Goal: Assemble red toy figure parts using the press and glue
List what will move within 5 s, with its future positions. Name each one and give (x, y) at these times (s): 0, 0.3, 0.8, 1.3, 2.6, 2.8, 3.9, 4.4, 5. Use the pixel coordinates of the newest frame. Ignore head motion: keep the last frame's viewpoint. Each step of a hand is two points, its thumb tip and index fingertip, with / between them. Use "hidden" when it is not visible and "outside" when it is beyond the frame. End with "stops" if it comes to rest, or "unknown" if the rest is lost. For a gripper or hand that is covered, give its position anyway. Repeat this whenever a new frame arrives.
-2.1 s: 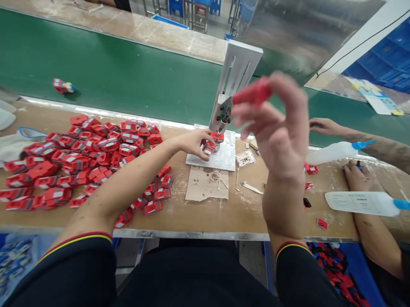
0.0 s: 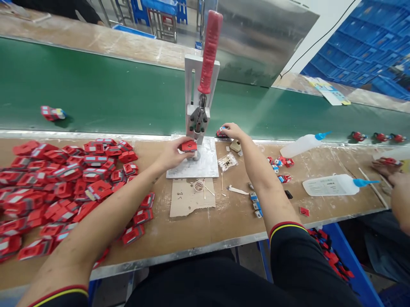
red-handled press lever: (209, 53) (209, 53) (206, 141) (201, 152) (200, 154) (199, 156) (196, 148) stops
red toy figure with white-blue part: (223, 133) (256, 143) stops
cotton swab: (209, 189) (209, 189) (209, 189) (209, 189) (209, 189) (209, 189) (209, 189) (209, 189) (205, 201)
left hand: (195, 154)/(193, 142) (197, 155)/(196, 143) (197, 154)/(199, 144) stops
right hand: (221, 131)/(220, 129) (239, 98)/(236, 89) (195, 140)/(188, 129) (203, 156)/(208, 147) (193, 165)/(211, 155) (188, 168)/(204, 161) (232, 166)/(230, 174) (221, 178)/(220, 181) (207, 198)/(207, 190)

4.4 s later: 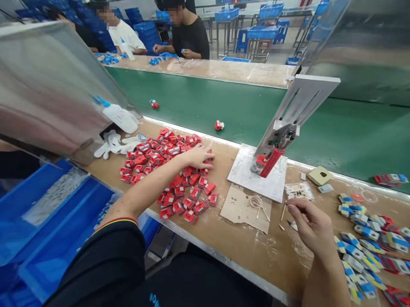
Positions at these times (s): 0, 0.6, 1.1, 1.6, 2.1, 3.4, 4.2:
red toy body shell: hidden (221, 197) (243, 188) (242, 194) (245, 207) (242, 211) (240, 204)
cotton swab: (265, 213) (258, 220) (253, 200) (259, 201) (274, 207) (259, 211) (261, 203)
left hand: (212, 168)/(211, 163) (224, 195)/(223, 176) (244, 186)/(247, 181) (246, 198)/(242, 186) (258, 217)/(255, 202) (252, 216)/(252, 208) (249, 208)/(248, 199)
right hand: (289, 205)/(286, 209) (263, 218)/(265, 210) (256, 200)/(251, 201) (260, 199)/(261, 203) (284, 204)/(291, 210) (264, 207)/(270, 214) (263, 200)/(263, 205)

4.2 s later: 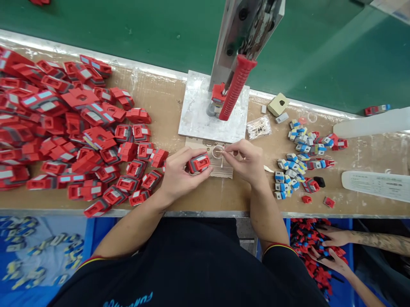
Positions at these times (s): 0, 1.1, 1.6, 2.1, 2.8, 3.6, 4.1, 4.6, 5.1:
red toy body shell: (199, 164) (201, 167) (200, 167) (201, 162) (202, 153) (202, 166) (201, 163) (200, 156) (207, 160)
cotton swab: (222, 152) (215, 169) (233, 163) (228, 159) stops
white and blue toy part: hidden hidden hidden hidden (266, 154) (206, 171) (218, 181) (249, 179) (253, 180)
small knife with white wrapped handle: (268, 169) (268, 169) (268, 169) (268, 169) (268, 169) (268, 169) (268, 169) (268, 169) (278, 161)
right hand: (224, 150)/(225, 155) (219, 168)/(226, 172) (239, 161)/(245, 166) (277, 149)/(278, 144) (261, 164)/(268, 143) (207, 174)/(201, 171) (221, 178)/(224, 175) (252, 177)/(251, 169) (270, 161)/(270, 164)

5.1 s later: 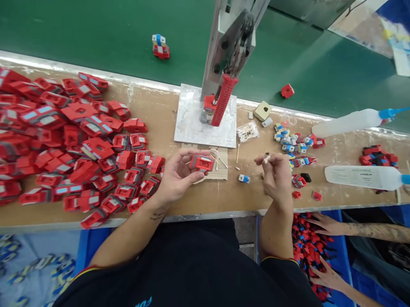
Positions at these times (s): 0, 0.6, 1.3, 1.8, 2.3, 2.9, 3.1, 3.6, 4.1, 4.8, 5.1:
red toy body shell: (202, 162) (182, 167) (187, 169) (190, 172) (190, 177) (189, 181) stops
small knife with white wrapped handle: (266, 159) (205, 176) (201, 176) (203, 176) (202, 181) (195, 187) stops
left hand: (205, 174)/(198, 155) (178, 172)/(181, 154) (183, 171)/(189, 157) (188, 173)/(194, 161) (188, 180)/(193, 168) (176, 170)/(193, 176) (180, 168)/(194, 177) stops
right hand: (259, 160)/(259, 163) (206, 180)/(205, 185) (202, 178)/(199, 187) (207, 181)/(209, 189) (208, 184)/(209, 194) (201, 188)/(204, 196) (198, 189)/(202, 197) (199, 187)/(201, 201) (201, 189)/(201, 196) (199, 188)/(204, 200) (201, 189)/(205, 198)

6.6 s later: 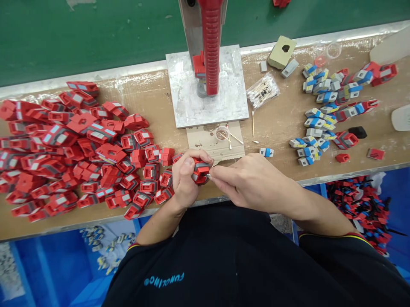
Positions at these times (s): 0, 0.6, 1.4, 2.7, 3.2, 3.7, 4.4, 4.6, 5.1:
red toy body shell: (201, 172) (201, 173) (206, 171) (210, 173) (212, 175) stops
small knife with white wrapped handle: (209, 174) (210, 174) (213, 173) (218, 174) (220, 177) (223, 176) (221, 176) (219, 174) (222, 177)
left hand: (191, 157)/(207, 165) (195, 155)/(207, 165) (210, 152)/(210, 166) (217, 154)/(215, 168) (221, 156)/(221, 170) (219, 154)/(221, 167) (220, 156)/(222, 169) (220, 156)/(221, 168) (222, 158)/(221, 171)
right hand: (212, 176)/(219, 184) (209, 175)/(221, 186) (212, 175)/(222, 186) (218, 173)/(232, 185) (220, 177)/(233, 187) (224, 176)/(241, 187) (220, 175)/(237, 187) (219, 176)/(233, 187) (222, 174)/(238, 183)

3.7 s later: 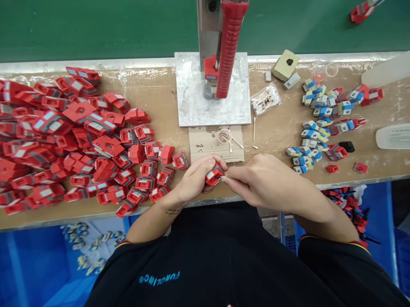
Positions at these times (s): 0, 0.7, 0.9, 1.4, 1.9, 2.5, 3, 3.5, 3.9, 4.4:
small knife with white wrapped handle: (224, 178) (222, 178) (221, 176) (223, 179) (223, 181) (224, 183) (224, 182) (223, 183) (223, 183) (223, 187)
left hand: (223, 157)/(222, 170) (225, 159)/(224, 171) (224, 158)/(222, 170) (226, 161)/(223, 173) (227, 163)/(223, 177) (226, 163)/(223, 178) (225, 162)/(222, 178) (224, 161)/(222, 178) (225, 163)/(223, 179) (224, 165)/(221, 184)
right hand: (226, 178)/(240, 190) (221, 178)/(237, 190) (221, 178)/(233, 190) (223, 177)/(238, 186) (222, 181)/(238, 191) (224, 182)/(240, 192) (223, 182)/(237, 193) (224, 182)/(235, 191) (224, 184)/(238, 194) (222, 188)/(241, 198)

